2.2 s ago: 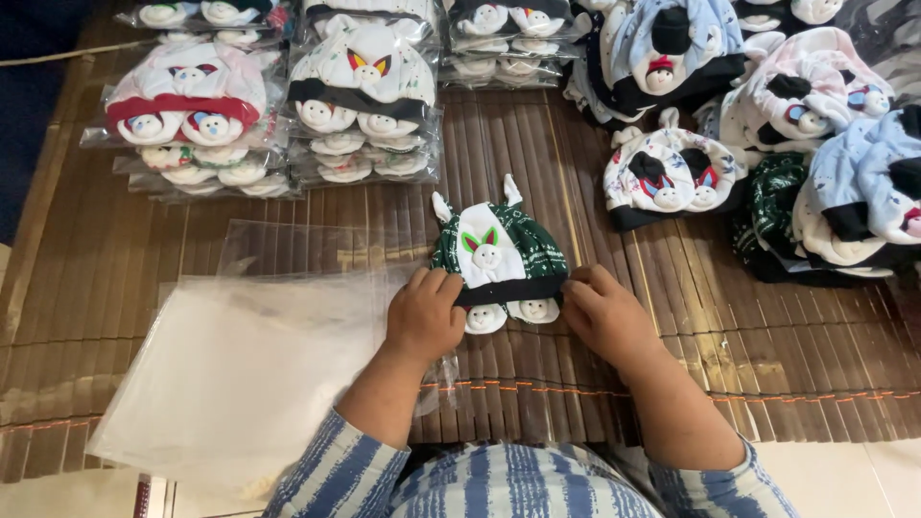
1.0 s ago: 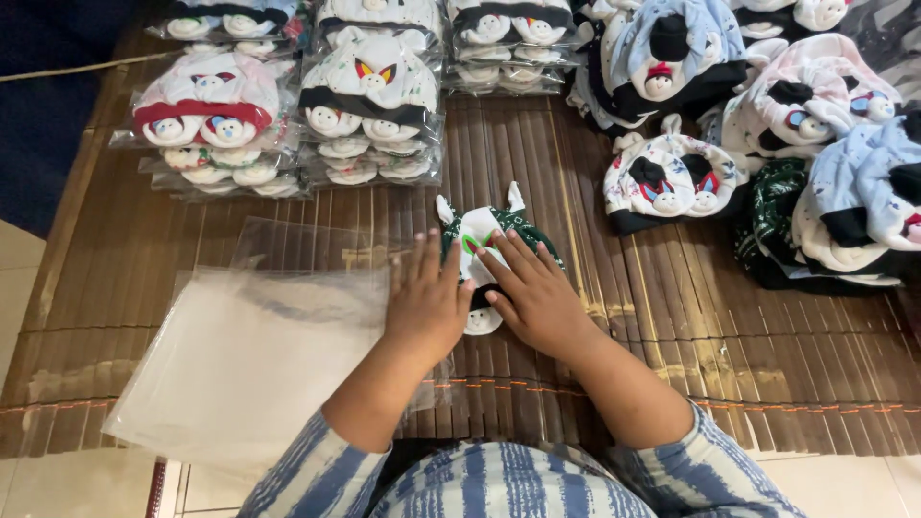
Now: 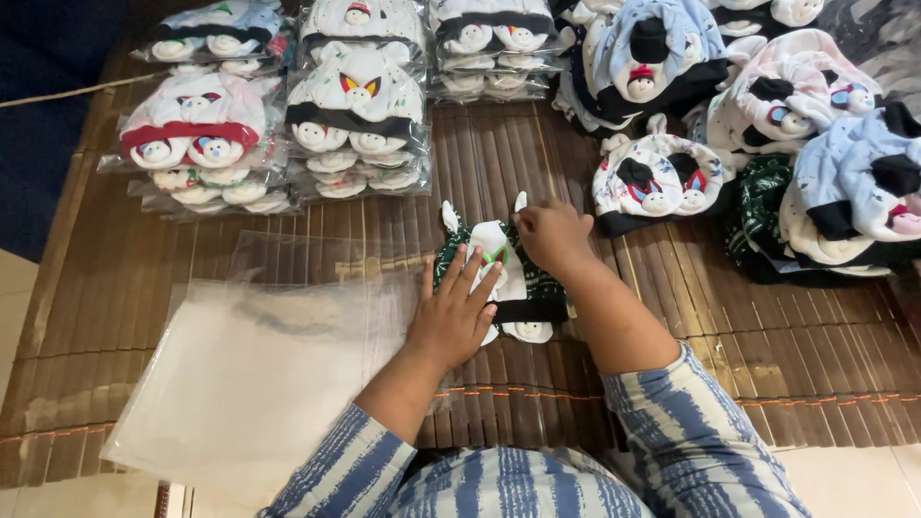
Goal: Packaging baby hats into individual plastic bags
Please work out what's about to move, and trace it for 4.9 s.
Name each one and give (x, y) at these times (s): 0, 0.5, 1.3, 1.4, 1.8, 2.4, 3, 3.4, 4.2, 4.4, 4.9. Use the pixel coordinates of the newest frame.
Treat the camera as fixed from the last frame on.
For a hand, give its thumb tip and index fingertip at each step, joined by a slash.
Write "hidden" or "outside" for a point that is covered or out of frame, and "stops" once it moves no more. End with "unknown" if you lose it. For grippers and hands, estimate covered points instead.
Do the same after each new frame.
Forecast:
green patterned baby hat set with booties: (498, 275) (493, 271) (495, 272) (495, 273) (496, 274) (492, 277) (495, 278) (500, 275) (507, 259) (504, 258) (541, 256)
left hand: (494, 305)/(499, 264) (494, 303)/(501, 276) (497, 308)/(500, 282) (497, 310)/(498, 287) (497, 309)/(491, 275) (465, 279)/(428, 248) (439, 292)/(422, 289) (475, 280)/(438, 271) (515, 271)/(503, 270) (501, 266)/(506, 278) (413, 344)/(390, 328)
right hand: (519, 222)/(520, 222) (477, 220)/(478, 205) (468, 257)/(463, 233) (481, 274)/(478, 243) (498, 272)/(490, 244) (507, 296)/(496, 265) (544, 276)/(568, 270) (529, 286)/(560, 281) (521, 281)/(537, 248) (511, 306)/(511, 250) (564, 274)/(563, 238)

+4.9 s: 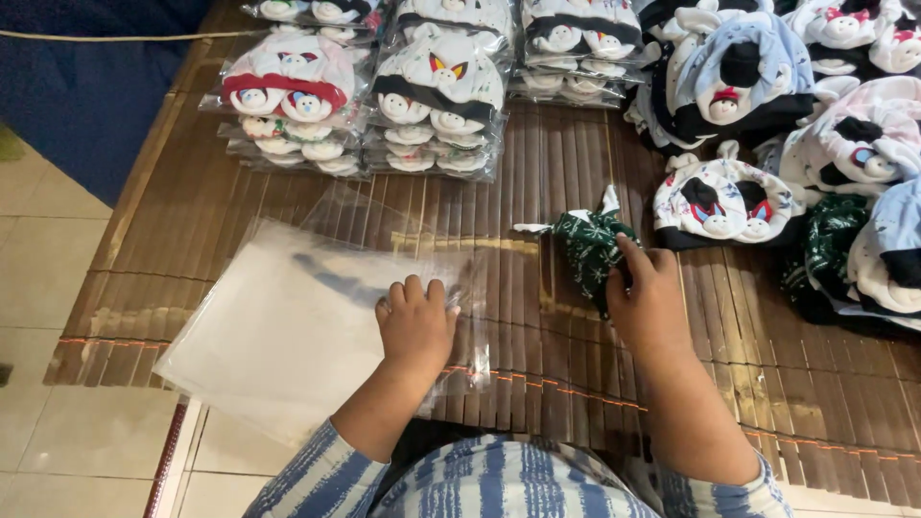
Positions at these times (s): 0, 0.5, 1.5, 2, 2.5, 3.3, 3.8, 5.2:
green patterned baby hat set with booties: (594, 252) (645, 258) (651, 266) (653, 264) (675, 264) (628, 371) (647, 341) (612, 298)
clear plastic bag: (400, 266) (462, 255) (510, 251) (522, 247) (532, 245) (540, 240) (543, 233) (557, 230)
left hand: (454, 317)/(434, 298) (529, 298)/(519, 291) (532, 345)/(539, 328) (528, 303)/(538, 284) (543, 316)/(556, 316) (558, 306)/(558, 282) (567, 295)/(576, 279) (583, 294)/(598, 267)
right hand: (614, 273)/(620, 237) (668, 274)/(680, 241) (655, 296)/(659, 254) (643, 300)/(664, 252) (680, 296)/(690, 254) (677, 408)/(667, 368) (671, 374)/(664, 333) (601, 337)/(609, 300)

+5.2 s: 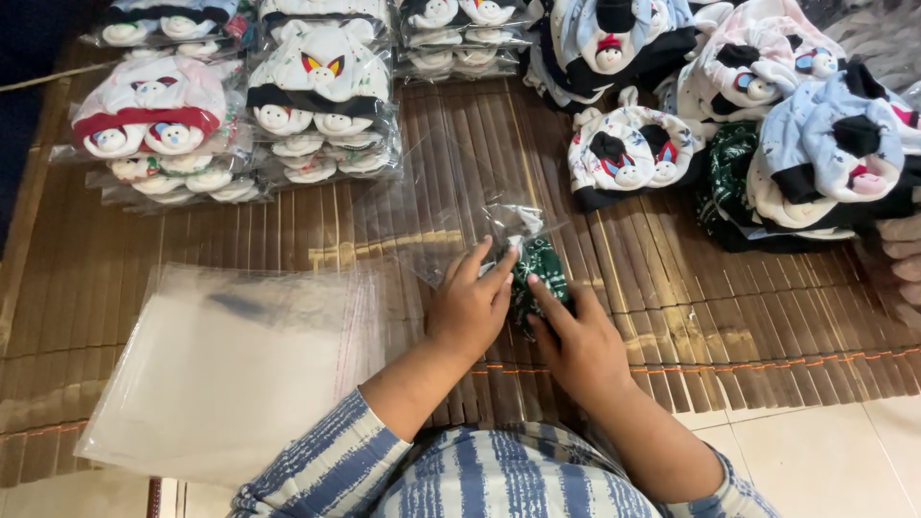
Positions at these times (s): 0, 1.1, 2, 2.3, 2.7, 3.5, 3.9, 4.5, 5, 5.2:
green patterned baby hat set with booties: (534, 276) (491, 244) (497, 242) (484, 227) (475, 220) (469, 211) (463, 212) (477, 218) (480, 239) (477, 240)
clear plastic bag: (475, 216) (486, 230) (488, 228) (482, 224) (479, 224) (481, 224) (474, 224) (490, 236) (490, 269) (486, 275)
left hand: (507, 277)/(516, 248) (518, 297)/(531, 268) (528, 305)/(534, 272) (535, 308)/(545, 280) (536, 306)/(549, 277) (535, 308)/(547, 279) (534, 314)/(545, 277) (447, 285)/(408, 252) (425, 274)/(409, 231) (478, 229)/(460, 186)
right hand: (532, 317)/(530, 280) (521, 307)/(503, 274) (517, 349)/(526, 313) (499, 313)/(477, 270) (497, 305)/(475, 265) (489, 289)/(468, 252) (488, 278)/(465, 245) (572, 241)/(578, 235) (567, 268)/(582, 263) (497, 223)/(500, 189)

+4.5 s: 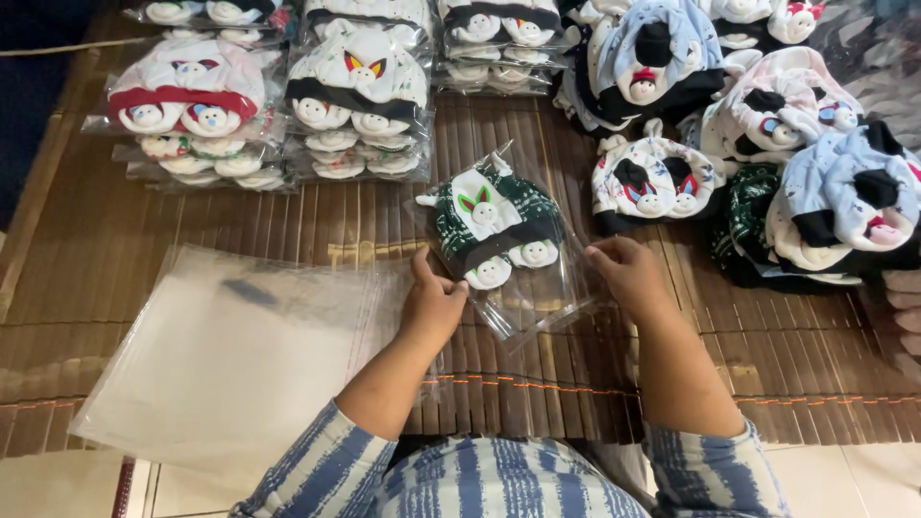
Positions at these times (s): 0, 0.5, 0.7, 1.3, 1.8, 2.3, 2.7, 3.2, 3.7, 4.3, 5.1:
green patterned baby hat set with booties: (495, 226) (502, 247) (499, 248) (501, 249) (500, 249) (503, 252) (501, 255) (502, 253) (502, 252) (505, 246) (514, 240)
clear plastic bag: (507, 245) (508, 278) (506, 284) (496, 276) (497, 277) (508, 280) (506, 281) (509, 281) (508, 280) (506, 270) (517, 245)
left hand: (462, 290)/(425, 254) (444, 277)/(432, 233) (500, 237)/(487, 194) (496, 248)/(482, 195) (491, 251)/(481, 197) (453, 251)/(450, 222) (439, 309)/(425, 280) (444, 311)/(435, 299) (446, 319)/(436, 302) (443, 300)/(446, 293) (449, 291)/(448, 274)
right hand: (586, 257)/(592, 252) (583, 284)/(597, 279) (521, 233)/(527, 200) (498, 242)/(503, 198) (494, 242)/(502, 200) (574, 250)/(581, 233) (584, 302)/(587, 299) (586, 309)/(587, 305) (583, 305)/(581, 301) (584, 296)/(584, 292) (598, 292)/(603, 283)

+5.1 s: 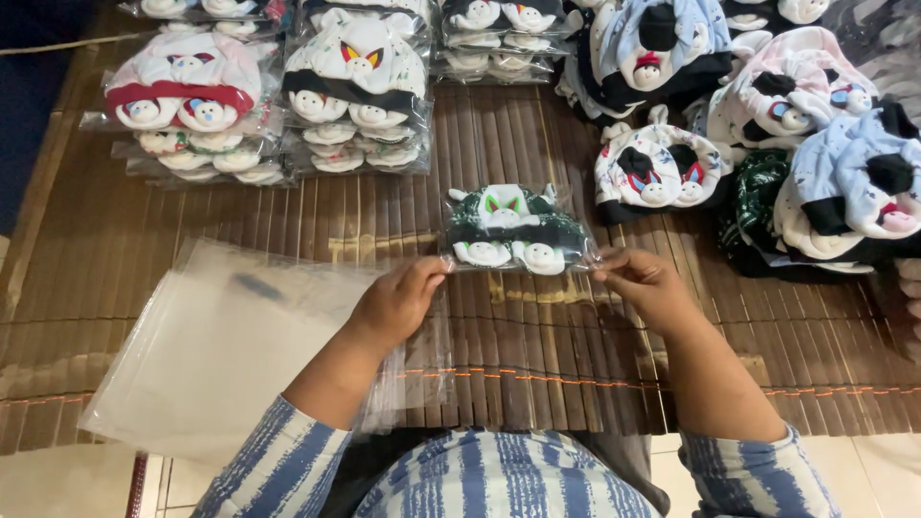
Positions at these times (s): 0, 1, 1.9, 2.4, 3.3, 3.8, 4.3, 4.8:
left hand: (445, 280)/(445, 263) (444, 302)/(443, 269) (514, 229)/(502, 187) (511, 229)/(499, 191) (501, 217)/(473, 178) (457, 179)/(454, 154) (524, 232)/(495, 180) (523, 227)/(494, 182)
right hand: (597, 280)/(601, 271) (591, 313)/(596, 305) (512, 233)/(508, 194) (510, 232)/(507, 194) (507, 235)/(522, 188) (524, 213)/(535, 172) (498, 227)/(503, 187) (496, 225)/(505, 188)

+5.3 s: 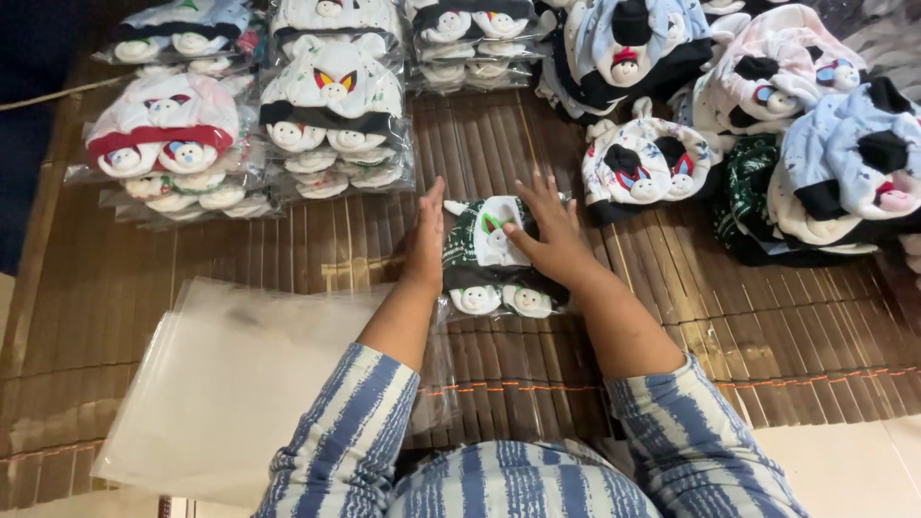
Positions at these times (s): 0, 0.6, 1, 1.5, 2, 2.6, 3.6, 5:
green patterned baby hat set with booties: (501, 255) (502, 221) (488, 155) (478, 144) (482, 151) stops
clear plastic bag: (504, 256) (505, 224) (490, 156) (481, 145) (483, 153) stops
white printed baby hat with black brim: (649, 163) (649, 163) (649, 163) (649, 163) (649, 163) (643, 165) (512, 280) (494, 304)
white baby bootie with black cuff: (632, 171) (632, 171) (632, 171) (632, 171) (632, 171) (626, 171) (490, 300) (396, 309)
white baby bootie with black cuff: (678, 165) (678, 165) (678, 165) (678, 165) (678, 165) (673, 164) (540, 293) (561, 267)
left hand: (424, 198)/(441, 176) (415, 327)/(390, 288) (419, 324)/(392, 286) (412, 316)/(383, 280) (384, 319)/(366, 281) (454, 325)/(445, 310) (449, 318)/(461, 295) (398, 355)/(409, 326)
right hand: (504, 226)/(515, 183) (478, 285)/(471, 238) (462, 210)/(458, 167) (459, 202)/(450, 156) (529, 227)/(517, 180) (646, 203)/(637, 172) (514, 323)/(493, 297) (598, 266)/(593, 265)

